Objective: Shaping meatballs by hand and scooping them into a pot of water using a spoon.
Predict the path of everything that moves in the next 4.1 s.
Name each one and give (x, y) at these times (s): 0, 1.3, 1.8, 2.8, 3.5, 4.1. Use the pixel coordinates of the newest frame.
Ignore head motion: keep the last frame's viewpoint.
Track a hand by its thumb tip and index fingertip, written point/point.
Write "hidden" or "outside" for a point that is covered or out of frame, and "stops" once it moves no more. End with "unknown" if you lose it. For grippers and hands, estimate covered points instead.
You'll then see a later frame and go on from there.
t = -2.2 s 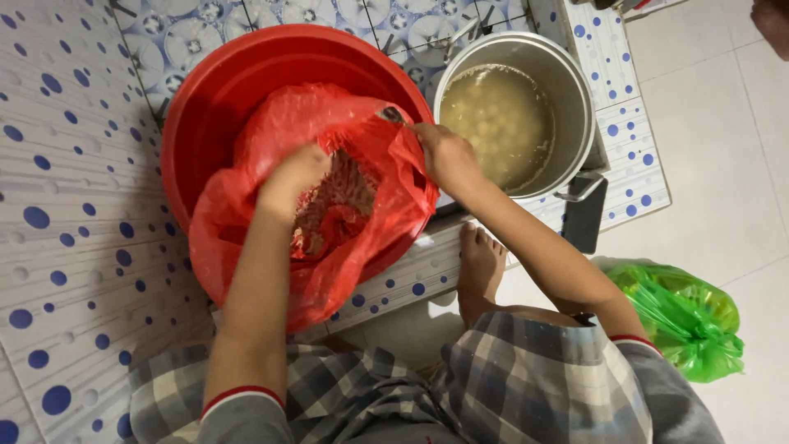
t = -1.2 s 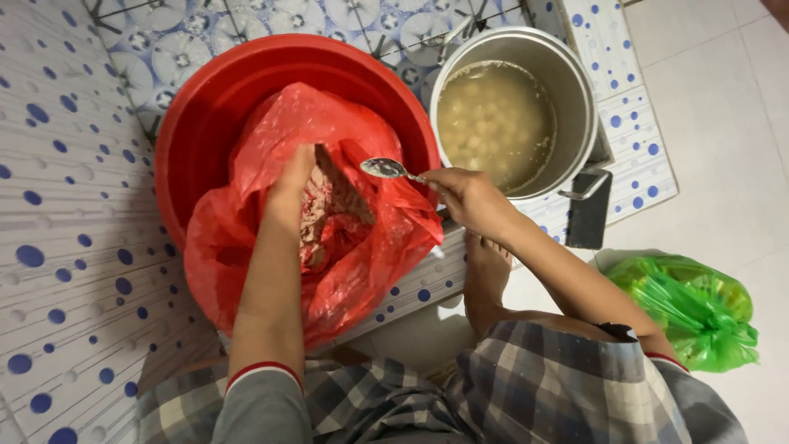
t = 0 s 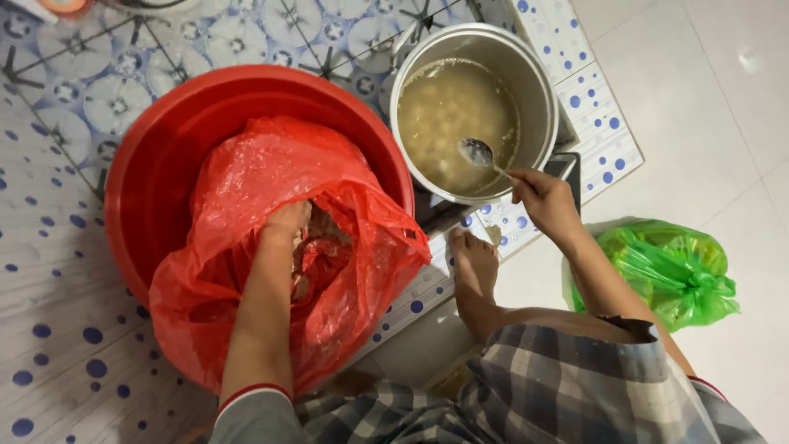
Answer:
metal spoon: (494, 166) (449, 189) (433, 201) (404, 238) stops
handful of meat paste: hidden (297, 230) (283, 248) (293, 264) (298, 270) (268, 281)
left hand: (315, 201)/(310, 207) (323, 248)/(313, 238) (274, 231)/(262, 215) (288, 232)/(268, 234) (305, 236)/(287, 248) (279, 246)/(254, 242)
right hand: (516, 184)/(506, 174) (474, 204)/(463, 197) (460, 216)/(448, 206) (433, 248)/(421, 244) stops

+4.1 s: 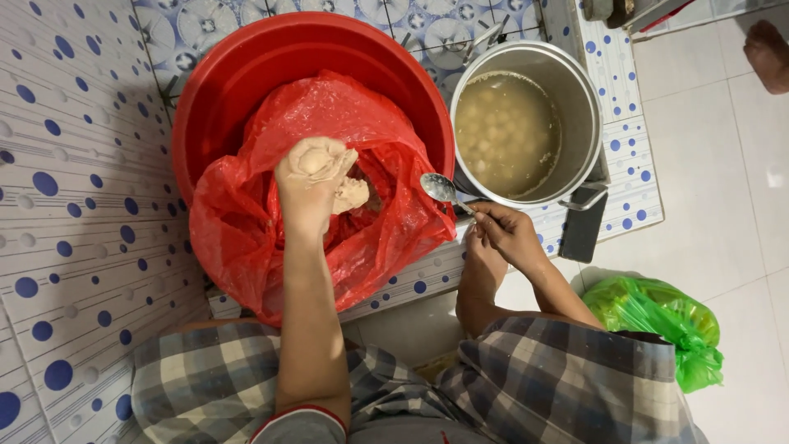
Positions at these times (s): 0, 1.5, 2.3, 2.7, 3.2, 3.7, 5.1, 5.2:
metal spoon: (456, 200) (442, 153) (417, 151) (403, 152) (406, 170) (502, 159) (528, 154) (522, 155)
handful of meat paste: (337, 184) (355, 180) (359, 172) (360, 175) (359, 182) (349, 185) stops
pale meatball: hidden hidden (355, 158) (346, 157) (378, 160) (484, 144) hidden hidden
left hand: (357, 156)/(338, 145) (390, 168)/(370, 156) (390, 159)/(372, 152) (384, 157)/(372, 162) (373, 169)/(373, 168) (362, 187)/(357, 185) (357, 171)/(353, 176) (355, 163)/(351, 172)
right hand: (480, 216)/(470, 209) (468, 179)/(458, 167) (448, 174)/(436, 162) (437, 180)/(421, 168) (437, 189)/(422, 182) (517, 178)/(512, 172) (542, 174)/(537, 166) (536, 174)/(531, 166)

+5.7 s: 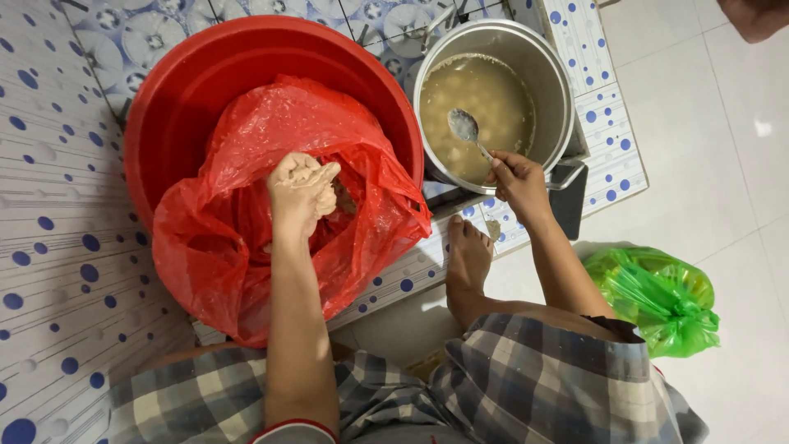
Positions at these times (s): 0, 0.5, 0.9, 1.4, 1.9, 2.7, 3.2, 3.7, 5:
metal spoon: (478, 143) (478, 141) (477, 143) (477, 144) (476, 145) (464, 140) (381, 155) (357, 180) (447, 131)
handful of meat paste: (316, 191) (321, 188) (329, 195) (330, 194) (334, 195) (337, 195) (342, 199) (345, 201) (337, 198)
left hand: (332, 162)/(316, 162) (299, 147)/(331, 167) (357, 173)/(338, 170) (330, 157)/(331, 171) (355, 164)/(339, 173) (354, 154)/(342, 167) (362, 171)/(348, 162) (348, 175)/(347, 179) (348, 166)/(329, 176)
right hand: (497, 161)/(492, 153) (497, 161)/(492, 152) (497, 161)/(491, 153) (496, 162)/(490, 154) (495, 163)/(489, 154) (487, 160)/(481, 150) (419, 180)/(403, 167) (395, 202)/(375, 187) (470, 155)/(464, 150)

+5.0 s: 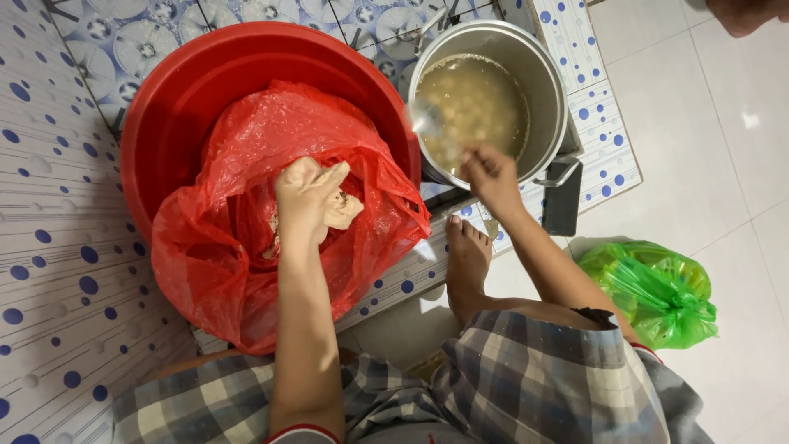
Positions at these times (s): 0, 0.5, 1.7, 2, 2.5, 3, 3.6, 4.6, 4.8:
metal spoon: (441, 133) (390, 196) (592, 181) (584, 183) (554, 142) (456, 185) stops
handful of meat paste: (333, 201) (325, 164) (310, 184) (313, 187) (315, 188) (316, 186) stops
left hand: (344, 169)/(325, 180) (378, 171)/(361, 158) (300, 151)/(297, 159) (327, 166)/(306, 163) (313, 163)/(312, 169) (330, 166)/(314, 174) (343, 158)/(322, 147) (341, 157)/(329, 168) (349, 151)/(332, 165)
right hand: (465, 156)/(459, 152) (419, 205)/(406, 204) (584, 196)/(580, 204) (579, 196)/(576, 202) (547, 170)/(532, 163) (467, 207)/(459, 213) stops

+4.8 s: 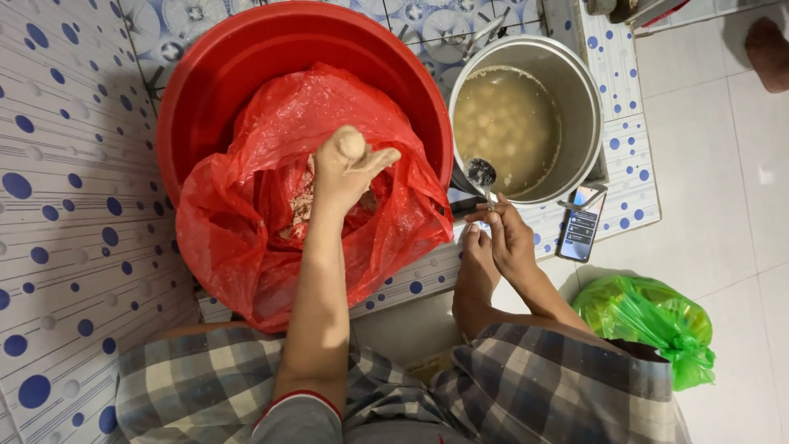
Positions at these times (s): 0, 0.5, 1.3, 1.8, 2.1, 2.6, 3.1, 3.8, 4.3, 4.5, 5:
metal spoon: (486, 187) (433, 151) (401, 171) (505, 145) (502, 149) (400, 195) (406, 181) (469, 141) hidden hidden hidden
handful of meat paste: (353, 171) (358, 169) (356, 176) (352, 156) (350, 157) (374, 178) (365, 151) (351, 164) (328, 164) (316, 166) (303, 142)
pale meatball: (350, 144) (358, 149) (371, 160) (487, 132) hidden hidden hidden hidden hidden hidden hidden
left hand: (385, 140)/(366, 151) (394, 154)/(378, 142) (368, 157)/(373, 158) (375, 150)/(363, 161) (374, 143)/(361, 160) (386, 130)/(363, 147) (381, 149)/(385, 141) (347, 134)/(347, 134) (307, 110)/(324, 145) (310, 108)/(320, 136) (323, 110)/(303, 124)
right hand: (494, 211)/(483, 223) (458, 176)/(450, 162) (429, 192)/(417, 184) (513, 166)/(510, 158) (511, 169)/(507, 161) (424, 209)/(415, 202) (429, 191)/(417, 190) (522, 208)/(503, 221) outside outside outside

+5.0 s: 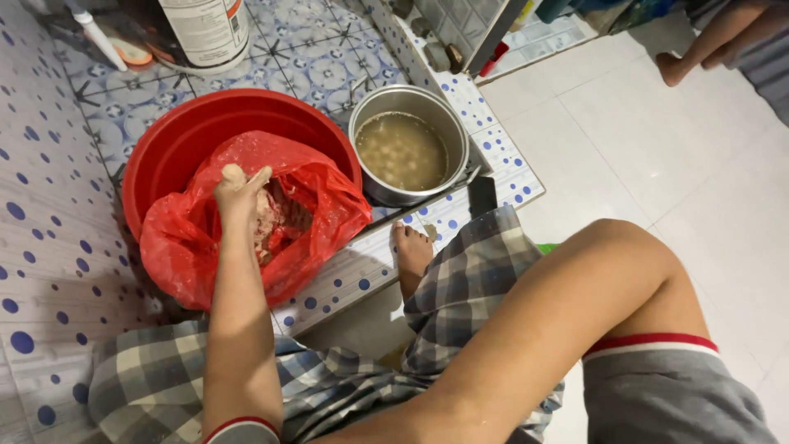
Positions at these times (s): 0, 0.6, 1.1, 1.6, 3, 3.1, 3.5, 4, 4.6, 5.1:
metal spoon: hidden (398, 218) (482, 180) (478, 164) (330, 168) (323, 160) (296, 138) (257, 153) (271, 180) (380, 157)
handful of meat paste: (250, 194) (253, 204) (242, 228) (250, 207) (248, 177) (250, 176) (247, 186) (257, 194) (258, 209) (256, 203)
pale meatball: hidden hidden hidden hidden hidden (241, 168) (244, 174) (246, 181) (244, 178) (363, 151)
left hand: (261, 168)/(248, 181) (259, 184)/(250, 183) (230, 189)/(235, 194) (261, 186)/(246, 190) (268, 161)/(256, 155) (270, 165)/(260, 165) (252, 164)/(256, 169) (272, 176)/(267, 181) (264, 196)/(265, 193) (270, 199)/(265, 198)
right hand: (310, 386)/(251, 395) (455, 261)/(435, 284) (502, 190)/(481, 207) (517, 188)/(499, 208) (349, 186)/(344, 198) (342, 180)/(338, 189) (322, 156)/(314, 161) (286, 162)/(281, 157) (296, 187)/(288, 187) (398, 170)/(395, 167)

